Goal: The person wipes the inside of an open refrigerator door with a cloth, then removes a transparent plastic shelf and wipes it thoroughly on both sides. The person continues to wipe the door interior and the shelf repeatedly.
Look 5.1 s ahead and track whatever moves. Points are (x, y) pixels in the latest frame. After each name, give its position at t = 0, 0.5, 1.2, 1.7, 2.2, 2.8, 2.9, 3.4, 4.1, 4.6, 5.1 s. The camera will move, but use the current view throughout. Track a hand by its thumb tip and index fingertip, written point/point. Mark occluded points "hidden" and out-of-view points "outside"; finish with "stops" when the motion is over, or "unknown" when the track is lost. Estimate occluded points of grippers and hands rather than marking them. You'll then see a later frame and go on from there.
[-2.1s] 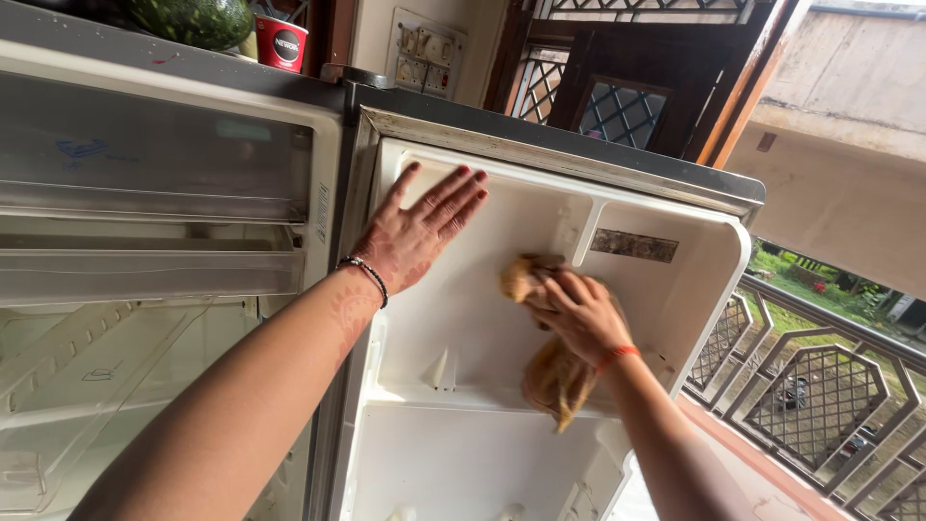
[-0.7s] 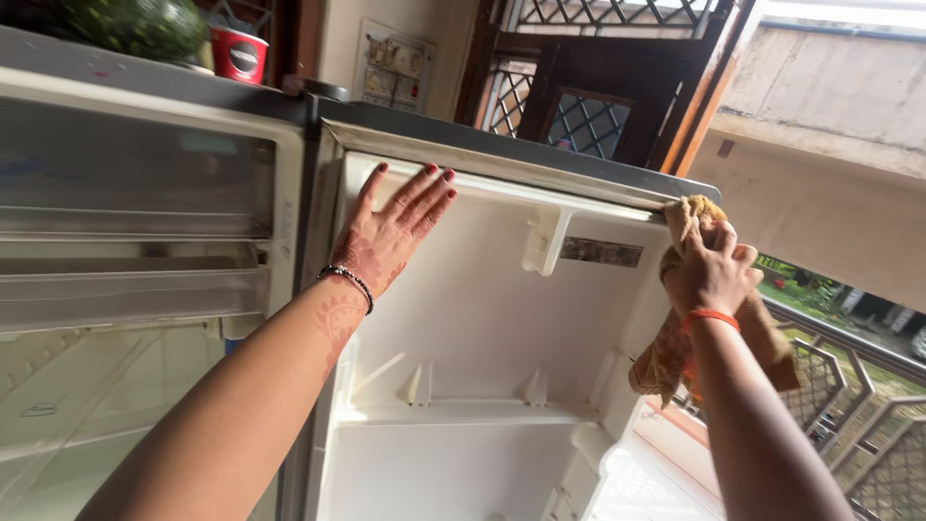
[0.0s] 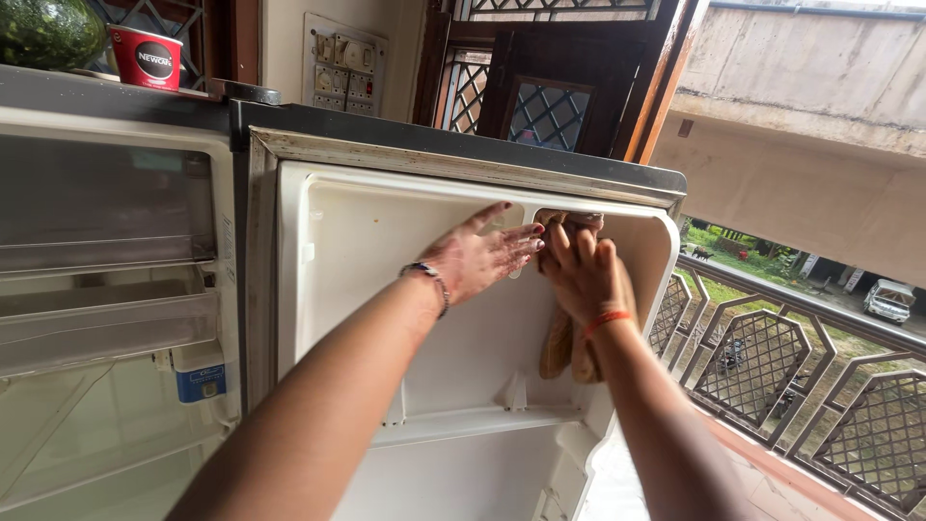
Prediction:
brownish-yellow cloth: (573, 297) (612, 304) (579, 409) (501, 466) outside (353, 424) (350, 450) (530, 422) (443, 388) (431, 306) (472, 261)
left hand: (472, 266)/(522, 247) (492, 268)/(536, 248) (390, 348)/(425, 319) (356, 367)/(390, 333) (302, 380)/(350, 348) (278, 386)/(322, 348) (289, 391)/(336, 356) (335, 374)/(374, 339) (340, 353)/(379, 309) (332, 326)/(376, 278) (313, 321)/(356, 248)
right hand: (555, 262)/(547, 248) (605, 275)/(617, 229) (579, 374)/(583, 354) (495, 436)/(498, 402) (426, 477)/(412, 471) (365, 419)/(355, 362) (361, 439)/(342, 396) (543, 396)/(550, 361) (436, 403)/(417, 393) (400, 282)/(420, 246) (428, 259)/(430, 225)

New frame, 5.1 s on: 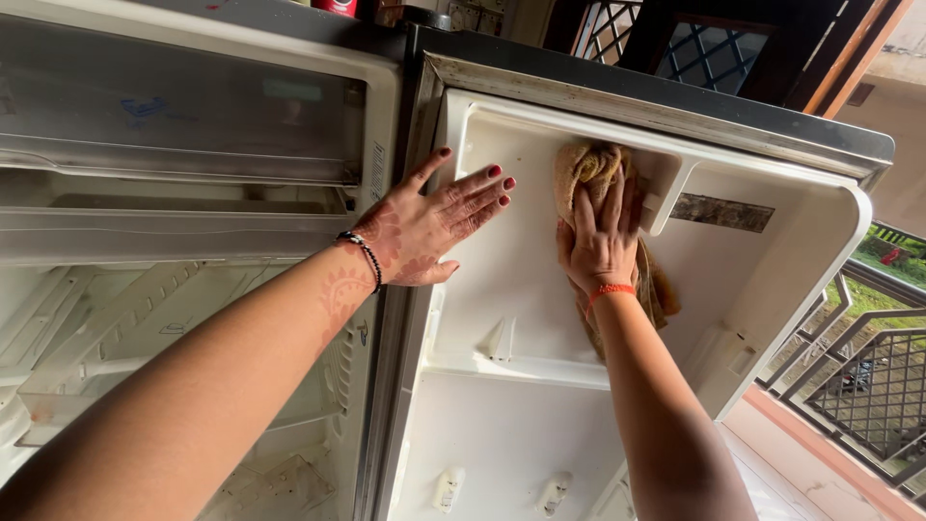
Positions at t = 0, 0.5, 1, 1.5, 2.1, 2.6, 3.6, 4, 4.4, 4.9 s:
brownish-yellow cloth: (605, 224) (513, 213) (524, 301) (639, 330) (677, 311) (556, 322) (656, 414) (534, 415) (443, 413) (652, 473)
left hand: (452, 259)/(503, 194) (450, 244)/(473, 151) (478, 239)/(527, 180) (497, 249)/(551, 215) (505, 246)/(540, 212) (510, 253)/(547, 210) (445, 362)/(490, 316) (420, 340)/(477, 298) (429, 314)/(466, 294) (422, 329)/(464, 298)
right hand: (559, 217)/(567, 183) (489, 197)/(502, 160) (485, 303)/(453, 278) (640, 313)/(613, 305) (679, 274)/(729, 271) (491, 320)/(471, 305) (650, 397)/(647, 369) (539, 389)/(537, 362) (442, 392)/(434, 357) (668, 407)/(680, 380)

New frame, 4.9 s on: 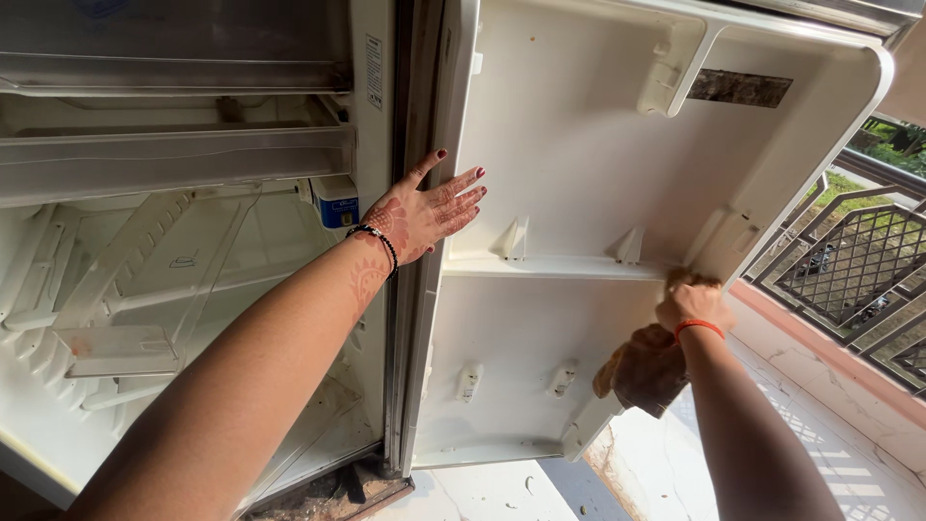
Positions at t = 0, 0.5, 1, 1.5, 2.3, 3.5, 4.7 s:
brownish-yellow cloth: (654, 355) (457, 193) (444, 290) (695, 250) (559, 236) (448, 393) (348, 356)
transparent plastic door shelf: (162, 275) (162, 275) (162, 275) (162, 275) (162, 275) (162, 275) (132, 284)
left hand: (435, 240)/(474, 204) (403, 208)/(443, 123) (404, 187)/(462, 139) (425, 194)/(471, 176) (440, 185)/(503, 166) (262, 275)/(257, 226) (131, 320)/(143, 304)
right hand: (670, 295)/(682, 270) (463, 153)/(494, 133) (441, 252)/(465, 228) (690, 233)/(758, 215) (518, 241)/(514, 223) (445, 323)/(434, 330) (346, 298)/(336, 292)

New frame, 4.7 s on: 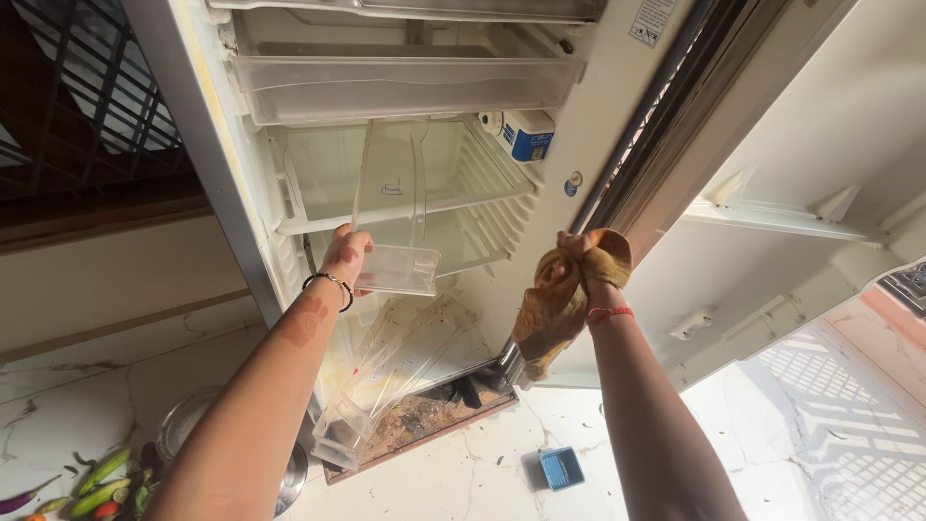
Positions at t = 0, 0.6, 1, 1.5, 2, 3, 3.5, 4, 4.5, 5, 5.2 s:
brownish-yellow cloth: (564, 292) (538, 251) (471, 294) (557, 339) (569, 449) (722, 396) (530, 408) (784, 400) (573, 384) (720, 389) (616, 382)
transparent plastic door shelf: (391, 210) (423, 273) (480, 284) (533, 351) (667, 423) (636, 418) (624, 378) (688, 400) (679, 350) (650, 346) (625, 348)
left hand: (369, 243)/(361, 230) (358, 291)/(372, 278) (385, 304)/(407, 285) (409, 330)/(411, 339) (515, 402)/(535, 393) (511, 352)/(511, 362) (510, 360)/(533, 351) (545, 365)/(566, 349) (556, 343)/(577, 337) (518, 324)/(534, 328) (512, 321)/(514, 327)
right hand: (574, 242)/(551, 236) (567, 240)/(564, 195) (464, 310)/(474, 262) (549, 326)/(578, 292) (568, 486)/(541, 455) (734, 410)/(762, 364) (533, 440)/(511, 407) (751, 382)/(749, 338) (568, 436)/(557, 398) (692, 382)/(690, 340) (655, 363)/(645, 324)

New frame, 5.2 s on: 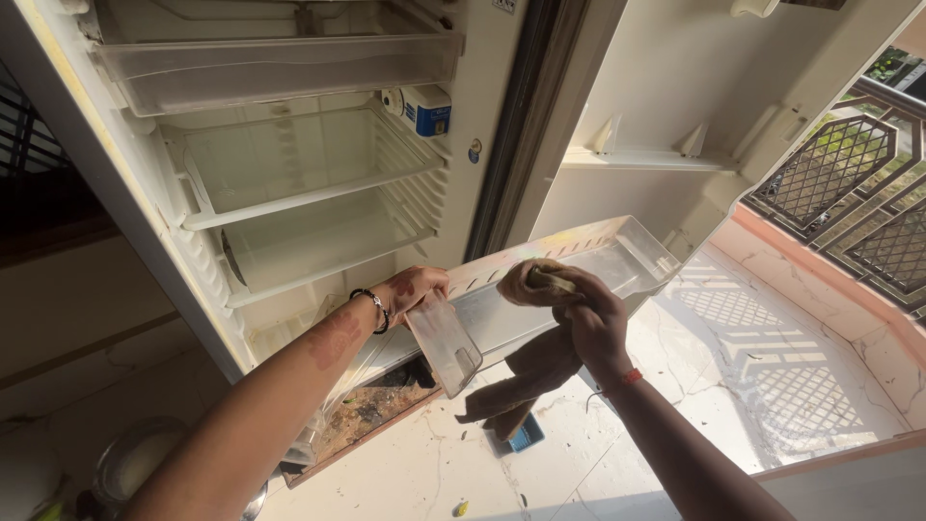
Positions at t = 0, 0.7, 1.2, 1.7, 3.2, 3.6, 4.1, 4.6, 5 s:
brownish-yellow cloth: (538, 330) (556, 330) (531, 319) (574, 334) (590, 397) (545, 302) (550, 353) (495, 278) (525, 352)
transparent plastic door shelf: (538, 297) (551, 335) (518, 321) (483, 344) (464, 387) (532, 376) (490, 380) (489, 404) (484, 392)
left hand: (439, 292)/(442, 298) (512, 240)/(487, 208) (506, 225)/(514, 221) (447, 212)/(433, 176) (480, 255)/(473, 238) (510, 232)/(477, 189) (482, 228)/(482, 217) (484, 208)/(487, 204) (484, 240)/(484, 220)
right hand: (569, 306)/(555, 273) (553, 266)/(566, 241) (584, 215)/(594, 195) (607, 274)/(628, 251) (545, 301)/(564, 308) (553, 257)/(541, 269) (571, 248)/(563, 275) (475, 302)/(484, 262) (471, 294)/(472, 267)

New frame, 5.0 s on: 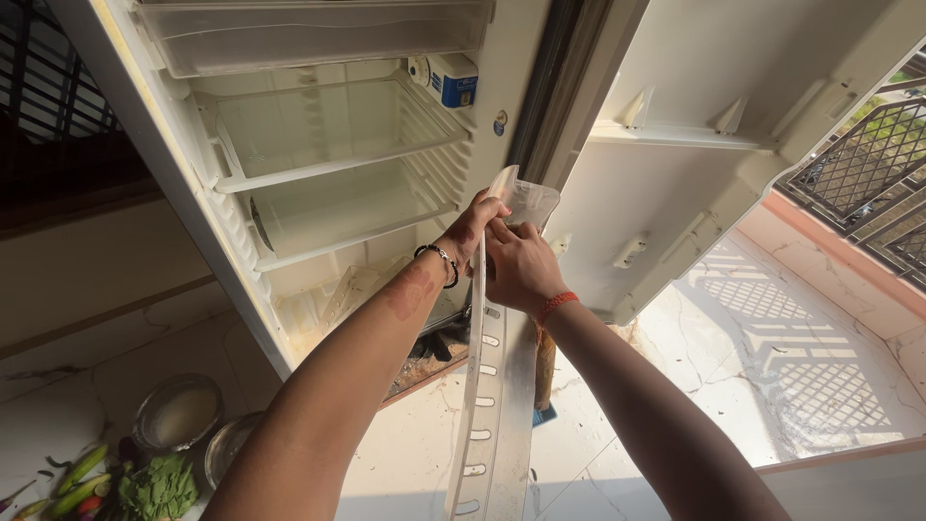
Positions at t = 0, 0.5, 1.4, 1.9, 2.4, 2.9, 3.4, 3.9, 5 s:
brownish-yellow cloth: (538, 326) (598, 342) (570, 333) (601, 465) (579, 203) (638, 220) (576, 265) (604, 242) (576, 281)
transparent plastic door shelf: (496, 362) (505, 360) (504, 360) (497, 354) (513, 354) (511, 349) (531, 348) (532, 348) (524, 358)
left hand: (503, 213)/(504, 196) (505, 201)/(501, 195) (501, 219)/(504, 189) (490, 212)/(487, 189) (517, 209)/(514, 188) (507, 204)/(504, 188) (529, 207)/(529, 182) (534, 207)/(532, 178) (542, 207)/(542, 173)
right hand: (488, 267)/(490, 241) (569, 248)/(567, 225) (527, 284)/(497, 255) (592, 433)/(577, 438) (539, 251)/(514, 237) (677, 151)/(666, 121) (578, 220)/(566, 225) (642, 187)/(610, 181) (558, 236)/(584, 222)

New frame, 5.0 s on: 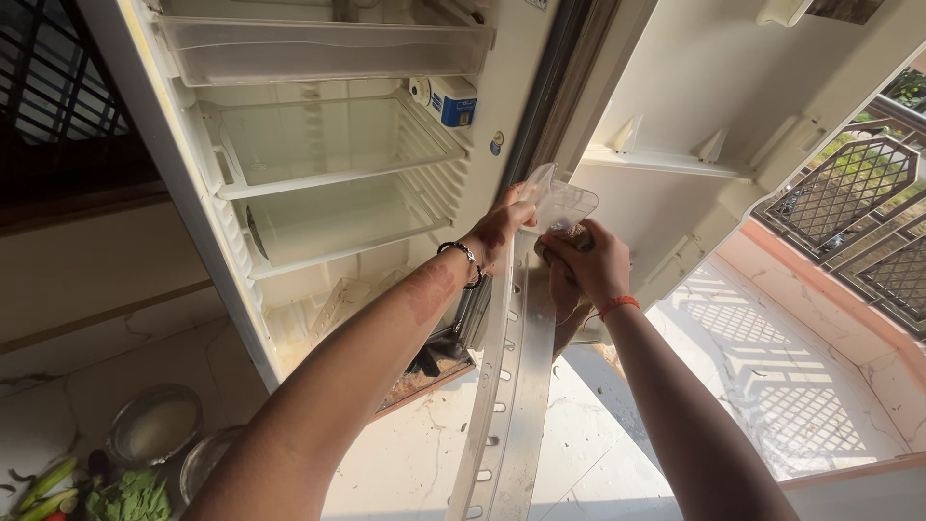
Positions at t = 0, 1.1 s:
left hand: (534, 212)/(534, 181) (515, 217)/(507, 184)
right hand: (549, 241)/(573, 229) (543, 232)/(555, 235)

